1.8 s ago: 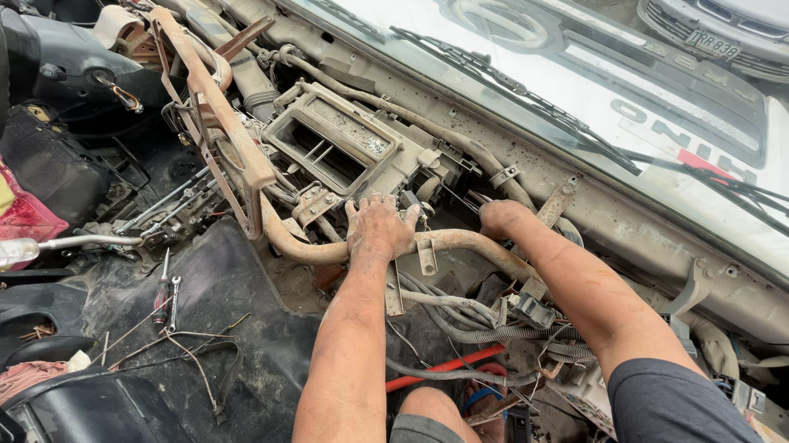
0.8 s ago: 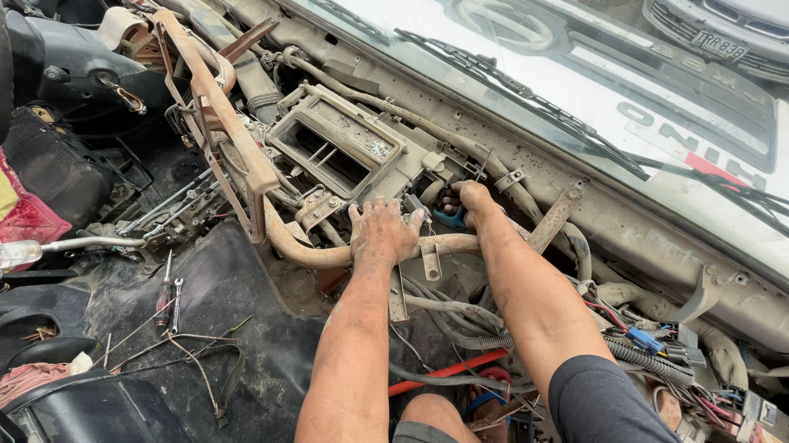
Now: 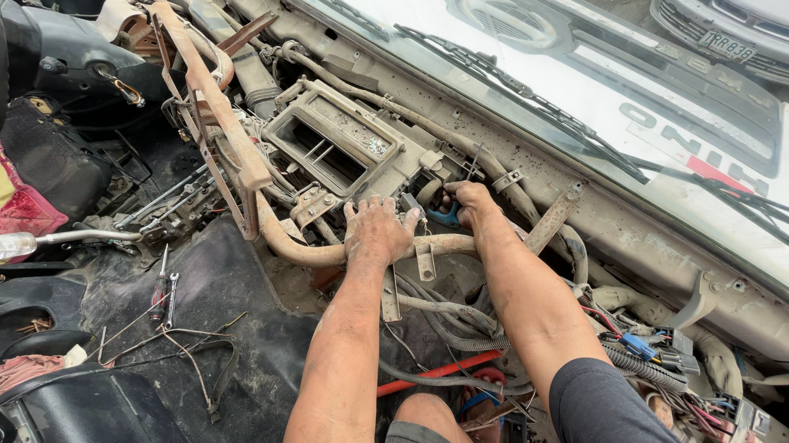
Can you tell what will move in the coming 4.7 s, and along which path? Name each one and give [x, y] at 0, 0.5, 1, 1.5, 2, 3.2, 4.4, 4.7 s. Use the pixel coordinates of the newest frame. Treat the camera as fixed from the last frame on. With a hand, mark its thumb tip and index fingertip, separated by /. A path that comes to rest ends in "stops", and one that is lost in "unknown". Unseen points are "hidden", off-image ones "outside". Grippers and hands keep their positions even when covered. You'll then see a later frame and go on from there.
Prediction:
blue T-handle hex key: [451, 215] [449, 216] [448, 219] [447, 218] [461, 210] [462, 200] [468, 200] [468, 197]
right hand: [446, 183]/[446, 186] [443, 185]/[442, 187] [444, 186]/[442, 190] [444, 184]/[442, 187] [467, 179]/[461, 202] [459, 196]/[457, 199] [462, 198]/[464, 200] [460, 203]/[469, 194]

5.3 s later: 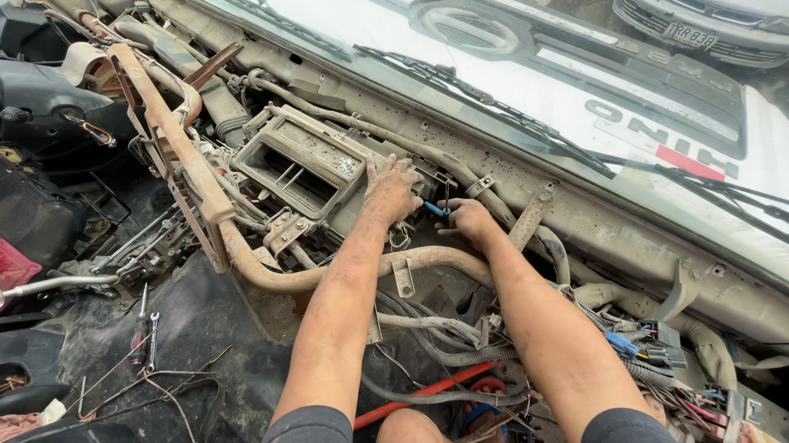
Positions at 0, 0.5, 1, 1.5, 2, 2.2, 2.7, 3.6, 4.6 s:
blue T-handle hex key: [443, 213] [452, 208] [428, 229] [434, 224] [435, 223] [432, 227] [429, 226] [434, 226] [435, 229]
left hand: [418, 206]/[420, 180] [434, 202]/[434, 178] [401, 216]/[410, 217] stops
right hand: [446, 218]/[433, 202] [453, 212]/[453, 200] [425, 239]/[429, 227] [430, 222]/[428, 229] [431, 223]/[427, 227] [439, 241]/[425, 215] [429, 235]/[427, 215] [428, 234]/[434, 228] [443, 248]/[432, 237]

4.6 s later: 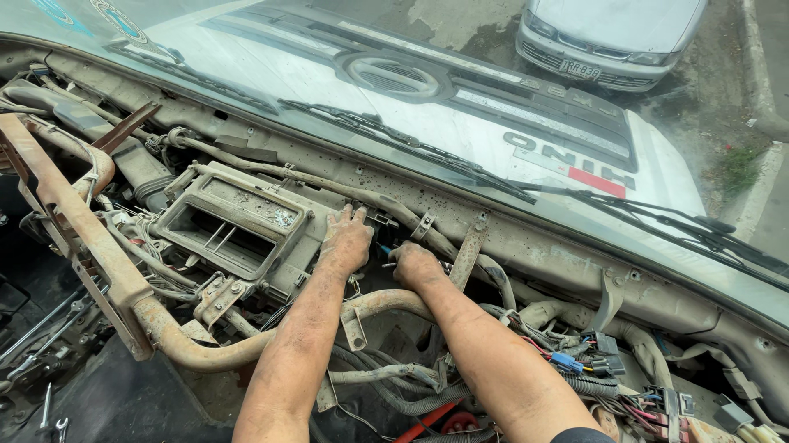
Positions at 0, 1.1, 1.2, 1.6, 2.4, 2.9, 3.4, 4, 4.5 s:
left hand: [359, 245]/[366, 240] [358, 247]/[368, 246] [358, 246]/[369, 244] [359, 246]/[370, 243] [356, 248]/[370, 246] [355, 240]/[371, 209] [364, 244]/[367, 210] [357, 237]/[373, 213] [363, 239]/[362, 235]
right hand: [401, 272]/[389, 261] [388, 268]/[388, 253] [388, 267]/[387, 254] [391, 261]/[389, 247] [388, 265]/[385, 250] [391, 259]/[393, 244] [390, 257]/[390, 244] [400, 262]/[387, 259] [402, 256]/[392, 249]

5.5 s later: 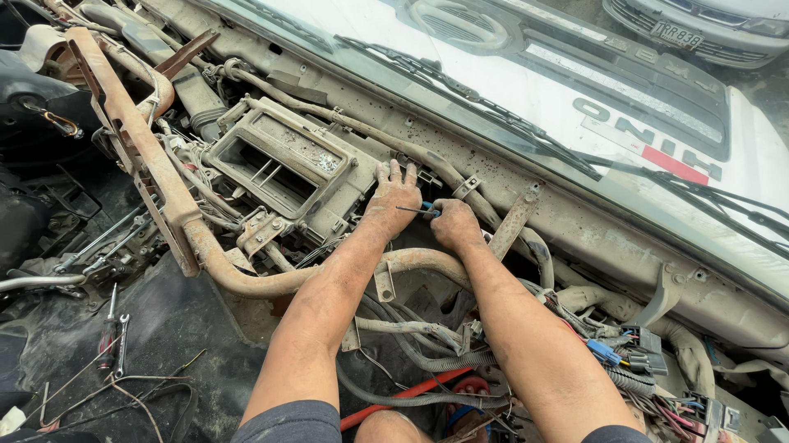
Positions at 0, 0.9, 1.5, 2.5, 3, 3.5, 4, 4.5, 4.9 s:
blue T-handle hex key: [432, 209] [443, 156] [450, 131] [443, 145] [434, 146] [437, 145] [438, 148] [463, 203] [464, 203]
left hand: [401, 203]/[403, 197] [438, 165]/[447, 121] [438, 149]/[436, 130] [431, 161]/[431, 145] [425, 161]/[424, 145] [425, 162]/[425, 145] [421, 162]/[431, 141] [426, 180]/[435, 160] [423, 177]/[430, 160]
right hand: [439, 224]/[430, 219] [453, 158]/[441, 149] [440, 187]/[440, 193] [431, 195]/[429, 198] [430, 194]/[424, 198] [432, 196]/[427, 198] [436, 182]/[430, 196] [457, 210]/[465, 202] [460, 213]/[465, 203]

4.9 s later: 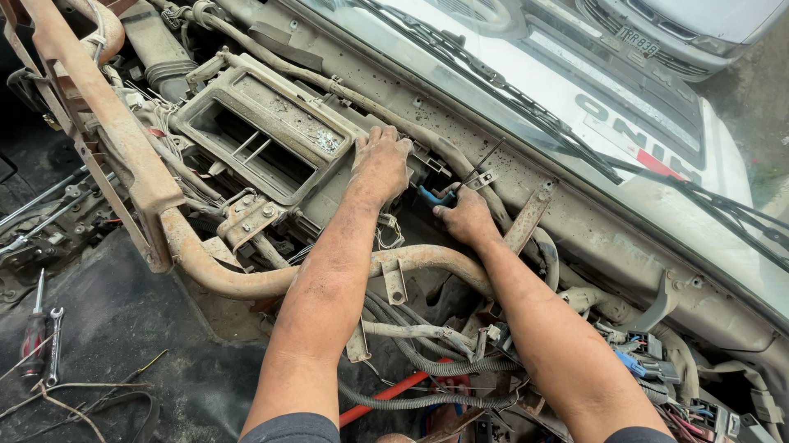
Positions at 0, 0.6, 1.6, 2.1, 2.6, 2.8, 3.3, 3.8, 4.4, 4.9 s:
blue T-handle hex key: [441, 199] [438, 196] [435, 202] [434, 200] [425, 203] [417, 204] [417, 205] [430, 200] [420, 199] [430, 201]
left hand: [401, 170]/[409, 151] [404, 160]/[408, 147] [404, 168]/[409, 158] [404, 167]/[409, 158] [400, 167]/[396, 157] [392, 237]/[364, 208] [393, 238]/[369, 216] stops
right hand: [437, 211]/[442, 200] [434, 202]/[438, 189] [432, 210]/[435, 198] [432, 207]/[435, 196] [436, 218]/[421, 189] [421, 216]/[417, 192] [425, 228]/[405, 209] [428, 208]/[429, 195] [429, 217]/[404, 195] [425, 207]/[430, 195]

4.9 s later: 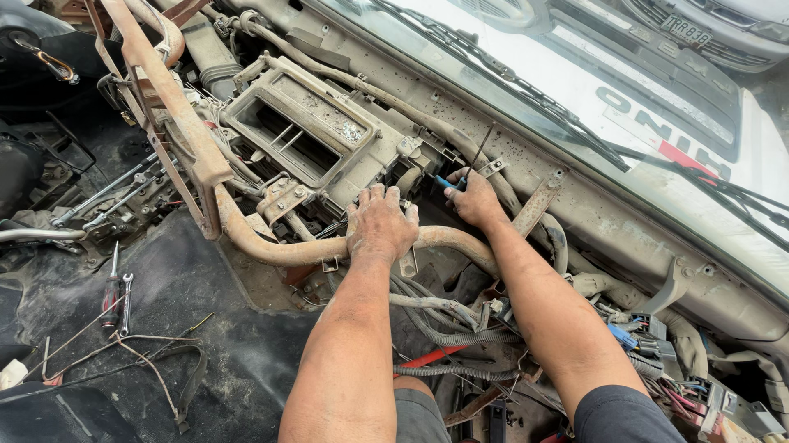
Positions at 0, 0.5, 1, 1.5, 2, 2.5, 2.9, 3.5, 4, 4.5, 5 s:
blue T-handle hex key: [452, 186] [451, 183] [450, 184] [448, 182] [435, 189] [442, 185] [446, 185] [444, 186] [441, 188] [443, 186] [436, 189]
right hand: [448, 191]/[453, 181] [444, 187]/[446, 181] [444, 189]/[449, 175] [442, 186]/[444, 175] [440, 208]/[419, 191] [438, 190]/[440, 182] [441, 187]/[442, 182] [436, 195]/[430, 177] [439, 195]/[444, 182] [440, 191]/[443, 182] [447, 217]/[433, 214]

